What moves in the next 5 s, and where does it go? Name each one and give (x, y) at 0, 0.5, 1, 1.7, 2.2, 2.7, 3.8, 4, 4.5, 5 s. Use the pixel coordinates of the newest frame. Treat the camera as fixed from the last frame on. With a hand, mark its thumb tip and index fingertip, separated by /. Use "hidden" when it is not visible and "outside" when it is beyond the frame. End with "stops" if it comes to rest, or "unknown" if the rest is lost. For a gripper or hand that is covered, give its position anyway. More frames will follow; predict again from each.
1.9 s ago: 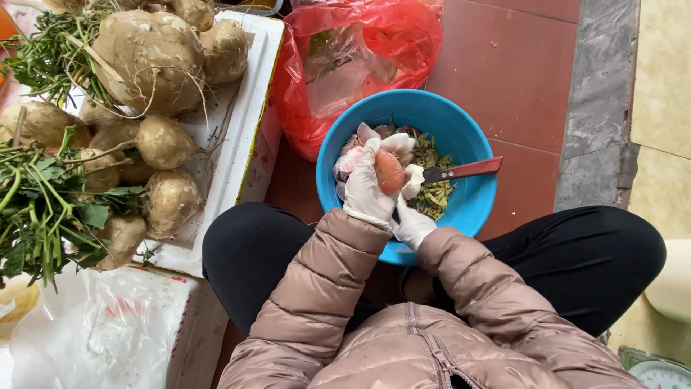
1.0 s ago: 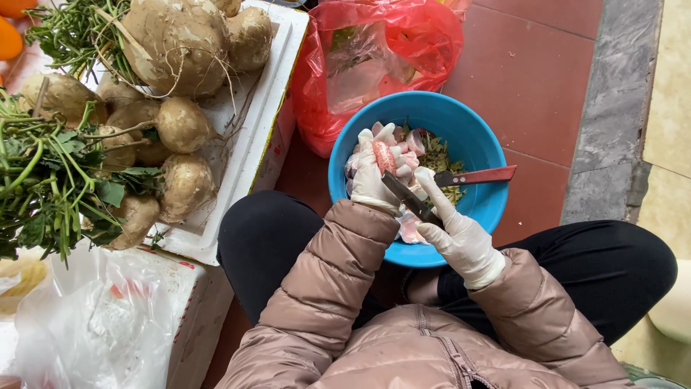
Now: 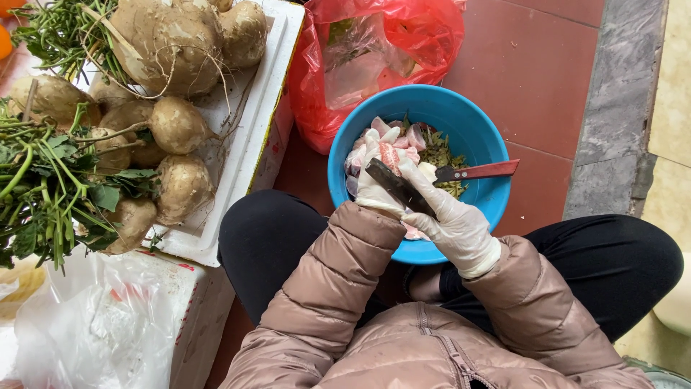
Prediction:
knife with wooden handle: (412, 199) (416, 193) (418, 202) (413, 194) (410, 189) (416, 196) (416, 190) (444, 182) (483, 170) (426, 207)
pink pomelo segment: (390, 159) (395, 156) (393, 155) (397, 160) (399, 160) (398, 174) (400, 173) (409, 171) (401, 172) (400, 165)
left hand: (367, 138)/(398, 129) (379, 131)/(403, 133) (374, 128)/(399, 122) (374, 130)/(398, 124) (378, 127)/(405, 124) (383, 128)/(400, 113) (387, 121)/(398, 109) (402, 132)/(416, 125) (392, 129)/(416, 119) (387, 127)/(401, 107)
right hand: (395, 213)/(404, 161) (417, 206)/(413, 172) (407, 227)/(419, 165) (394, 207)/(408, 151) (396, 213)/(404, 162) (407, 207)/(413, 161) (408, 203)/(414, 167) (437, 187)/(437, 152) (477, 180)/(467, 139) (420, 213)/(421, 161)

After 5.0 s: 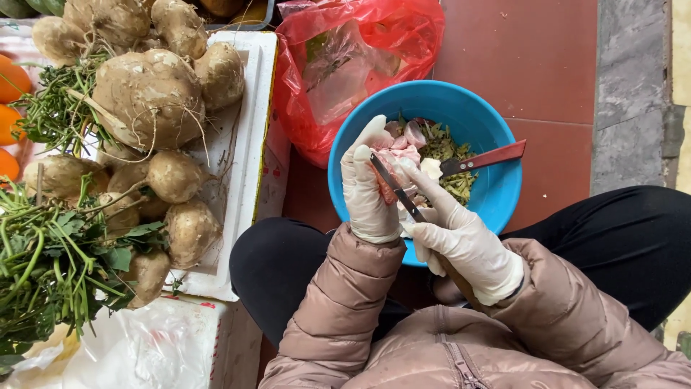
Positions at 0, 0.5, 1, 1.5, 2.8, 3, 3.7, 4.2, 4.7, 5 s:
knife with wooden handle: (418, 217) (423, 218) (426, 212) (418, 207) (404, 194) (414, 196) (421, 186) (422, 184) (445, 207) (438, 202)
pink pomelo segment: (384, 178) (398, 182) (424, 187) (412, 194) (322, 192) (184, 300) (153, 340) stops
left hand: (364, 144)/(375, 120) (370, 159)/(371, 119) (403, 151)/(387, 122) (385, 155)/(382, 124) (302, 157)/(324, 122) (178, 259)/(189, 198) (150, 314)/(153, 315) (154, 329)/(136, 335) (153, 351)/(117, 358) (360, 135)/(357, 126)
right hand: (412, 226)/(408, 169) (414, 228)/(412, 170) (414, 223)/(414, 166) (409, 228)/(411, 180) (409, 209)/(407, 187) (408, 210)/(405, 180) (418, 197)/(415, 171) (418, 197)/(418, 169) (414, 199)/(420, 164) (425, 201)/(436, 174)

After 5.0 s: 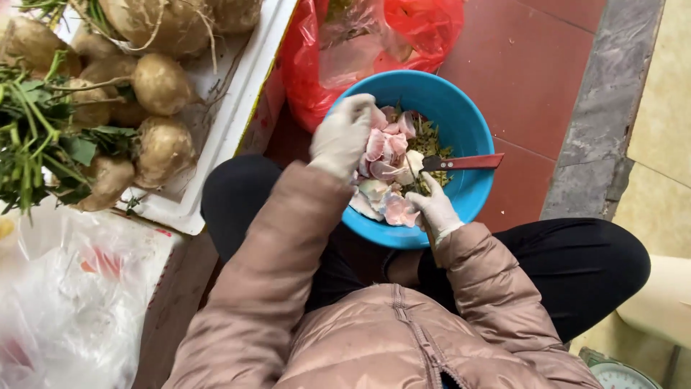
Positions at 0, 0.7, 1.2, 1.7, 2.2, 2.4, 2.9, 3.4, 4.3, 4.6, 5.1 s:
knife with wooden handle: (421, 200) (441, 196) (447, 184) (430, 182) (421, 189) (415, 190) (421, 192) (422, 188) (454, 196) (466, 178) (461, 174)
pink pomelo segment: hidden hidden (399, 131) (392, 136) (401, 147) (401, 150) (403, 151) (407, 159) (411, 173) stops
left hand: (374, 107)/(372, 100) (390, 122)/(383, 117) (395, 123)/(405, 95) (382, 98)/(399, 101) (390, 127)/(399, 118) (389, 126)/(395, 119) (383, 119)/(389, 128) (405, 130)/(412, 132) (420, 131)/(431, 145) (436, 135)/(430, 146) (425, 138)/(440, 150)
right hand: (410, 195)/(425, 174) (424, 176)/(442, 155) (415, 168)/(424, 135) (399, 189)/(407, 151) (392, 199)/(418, 137) (391, 201)/(418, 137) (406, 208)/(424, 143) (410, 201)/(432, 143) (440, 185)/(439, 147) (465, 171)/(455, 141) (455, 160)/(446, 137)

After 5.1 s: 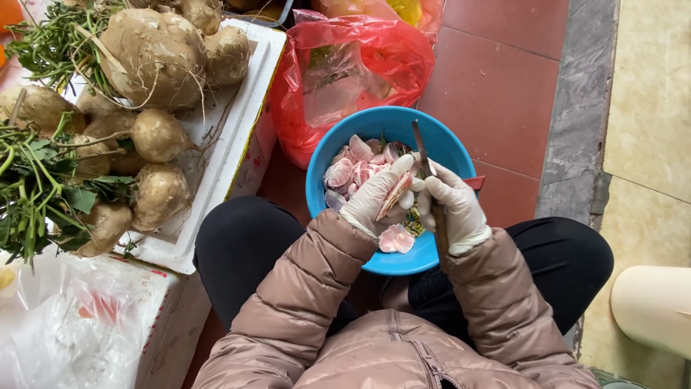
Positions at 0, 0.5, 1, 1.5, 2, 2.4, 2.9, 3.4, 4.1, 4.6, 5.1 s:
knife with wooden handle: (433, 194) (422, 232) stops
pink pomelo segment: (395, 194) (375, 166) (376, 164) (392, 169) (396, 171) (401, 165) (393, 162) (399, 172) (394, 169) (397, 165) (412, 168)
left hand: (402, 162)/(418, 172) (358, 131)/(384, 147) (370, 126)/(384, 147) (369, 125)/(394, 138) (379, 138)/(399, 145) (403, 147)/(398, 143) (402, 148)/(392, 136) (411, 153)/(402, 153) (403, 148)/(402, 147) (392, 153)/(385, 142) (414, 160)/(409, 152)
right hand: (432, 180)/(422, 160) (401, 202)/(404, 193) (416, 171)/(416, 161) (400, 171)/(400, 163) (410, 167)/(408, 168) (418, 167)/(418, 166) (407, 178)/(409, 178) (430, 173)/(432, 141) (413, 196)/(428, 169) (408, 180)/(412, 170) (423, 171)/(428, 168)

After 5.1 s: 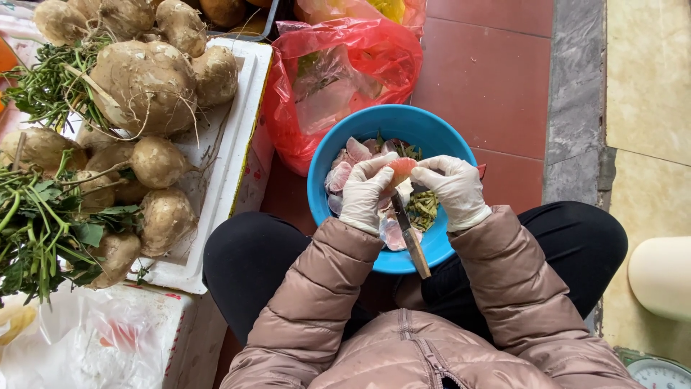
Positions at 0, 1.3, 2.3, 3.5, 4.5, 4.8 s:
pink pomelo segment: (398, 171) (406, 174) (398, 179) (397, 184) stops
left hand: (399, 163)/(394, 155) (413, 179)/(407, 159) (407, 177)/(402, 164) (409, 187)/(399, 165) (409, 190)/(402, 166) (406, 186)/(396, 162)
right hand: (410, 172)/(415, 169) (417, 173)/(420, 171) (413, 180)/(419, 170) (407, 182)/(408, 178) stops

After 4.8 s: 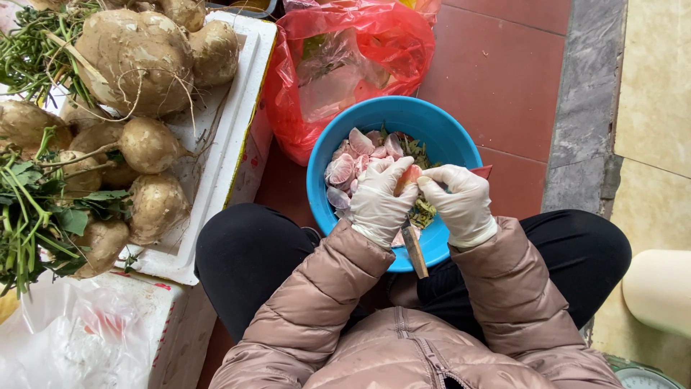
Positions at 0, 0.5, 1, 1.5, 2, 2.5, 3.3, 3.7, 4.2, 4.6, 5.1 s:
pink pomelo segment: (408, 178) (405, 179) (417, 179) (415, 182) (417, 180) (414, 189) (398, 193) (399, 180) (408, 182) (400, 185) (390, 177)
left hand: (416, 180)/(406, 154) (418, 187)/(411, 159) (427, 188)/(431, 163) (429, 191)/(431, 163) (434, 186)/(431, 165) (417, 188)/(428, 179) (407, 172)/(420, 161) (398, 165)/(410, 162) (411, 171)/(411, 157) (397, 169)/(408, 161) (392, 158)/(390, 144)
right hand: (424, 178)/(420, 175) (419, 184)/(422, 177) (426, 184)/(424, 178) (423, 186)/(426, 182) (427, 185)/(429, 182) (420, 187)/(416, 190) (436, 177)/(432, 175) (404, 183)/(415, 156) (412, 174)/(415, 169) (410, 177)/(413, 173) (386, 186)/(389, 187)

